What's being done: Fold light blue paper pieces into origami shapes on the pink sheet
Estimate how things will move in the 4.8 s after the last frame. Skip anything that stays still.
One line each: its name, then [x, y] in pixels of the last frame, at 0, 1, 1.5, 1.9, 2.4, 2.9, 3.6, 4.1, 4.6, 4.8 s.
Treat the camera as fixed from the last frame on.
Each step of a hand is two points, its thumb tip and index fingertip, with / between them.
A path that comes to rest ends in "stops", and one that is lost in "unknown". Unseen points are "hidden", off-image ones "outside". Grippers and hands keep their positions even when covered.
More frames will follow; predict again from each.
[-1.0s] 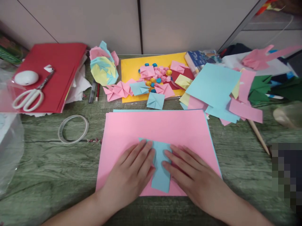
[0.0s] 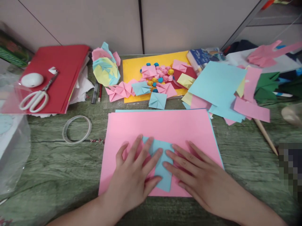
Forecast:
right hand: [182, 181]/[167, 166] [184, 180]/[168, 166] [185, 182]/[168, 167] [178, 197]/[163, 175] [179, 198]/[165, 174] [175, 186]/[163, 171] [176, 188]/[163, 171] [176, 188]/[163, 172] [179, 182]/[164, 167] [179, 177]/[165, 162]

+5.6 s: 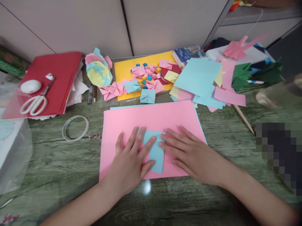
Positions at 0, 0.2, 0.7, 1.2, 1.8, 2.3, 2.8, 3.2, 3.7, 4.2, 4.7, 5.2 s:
right hand: [174, 160]/[161, 146] [179, 152]/[164, 144] [180, 151]/[165, 143] [176, 152]/[164, 144] [174, 150]/[163, 141] [171, 147]/[162, 136] [171, 146]/[163, 135] [171, 147]/[163, 135] [170, 145]/[163, 135] [170, 145]/[163, 135] [174, 141]/[164, 133] [165, 151]/[164, 134]

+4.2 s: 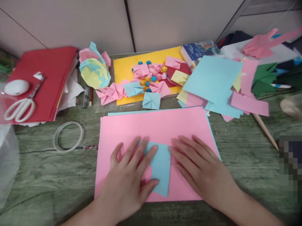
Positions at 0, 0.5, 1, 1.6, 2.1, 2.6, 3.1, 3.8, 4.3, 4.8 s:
light blue paper square: [159, 164] [161, 170] [160, 172] stops
left hand: [157, 180]/[158, 150] [158, 186]/[161, 157] unknown
right hand: [178, 164]/[169, 151] [183, 160]/[171, 149] [173, 172]/[171, 150] [172, 177]/[164, 158] [168, 197]/[157, 174] [165, 216]/[154, 176] [165, 217]/[154, 177] [166, 218]/[155, 176] [167, 213]/[156, 175] [167, 211]/[155, 177]

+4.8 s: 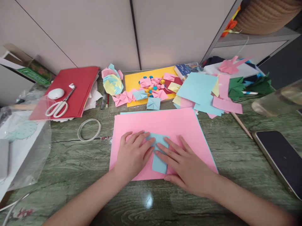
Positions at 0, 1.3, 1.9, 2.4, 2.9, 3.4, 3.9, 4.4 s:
left hand: [152, 148]/[155, 141] [157, 153]/[159, 138] [157, 153]/[159, 139] [157, 154]/[159, 139] [158, 157]/[158, 139] [162, 166]/[159, 139] [158, 157]/[159, 139] [161, 163]/[158, 139]
right hand: [166, 178]/[157, 154] [166, 179]/[159, 154] [175, 146]/[166, 139] [171, 147]/[167, 140] [168, 158]/[166, 140] [167, 165]/[165, 141] [168, 168]/[165, 142] [168, 175]/[163, 144]

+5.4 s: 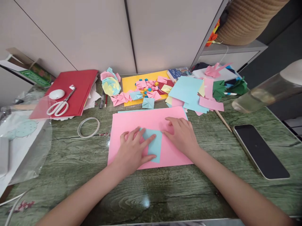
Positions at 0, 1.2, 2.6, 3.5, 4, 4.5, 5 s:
light blue paper square: [153, 144] [155, 141] [154, 138] [160, 151] [156, 160] [164, 169] [155, 163]
left hand: [155, 156]/[155, 136] [145, 154]/[152, 146] [144, 145]/[147, 144] [149, 150]/[148, 137] [147, 148]/[148, 136] [157, 159]/[160, 150] [146, 152]/[149, 142]
right hand: [165, 131]/[167, 120] [166, 142]/[161, 141] [166, 138]/[165, 138] [166, 142]/[173, 144] [165, 152]/[164, 146] [163, 149]/[160, 148] [180, 137]/[179, 138]

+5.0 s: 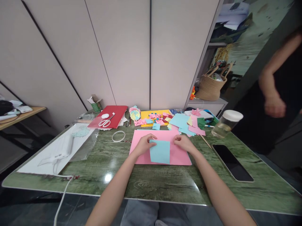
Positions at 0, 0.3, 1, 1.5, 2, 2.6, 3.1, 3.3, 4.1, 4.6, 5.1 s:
light blue paper square: [160, 152] [162, 154] [163, 154] [167, 149] [165, 157] [161, 154] [164, 157] [165, 160] [171, 150] [166, 159] [163, 158]
left hand: [156, 144]/[157, 139] [158, 146]/[160, 141] [156, 145]/[157, 145] [151, 136]/[151, 136] [162, 149]/[161, 145] [157, 142]/[157, 141] [160, 146]/[159, 145] [161, 148]/[161, 148] [151, 139]/[152, 140] [162, 149]/[162, 146] [161, 145]/[159, 143]
right hand: [174, 142]/[174, 143] [167, 143]/[166, 143] [165, 143]/[165, 145] [171, 140]/[171, 141] [164, 146]/[163, 147] [174, 145]/[174, 146] [164, 146]/[165, 148] [164, 148]/[165, 150] [172, 140]/[173, 141] [166, 147]/[164, 147] [170, 146]/[170, 148]

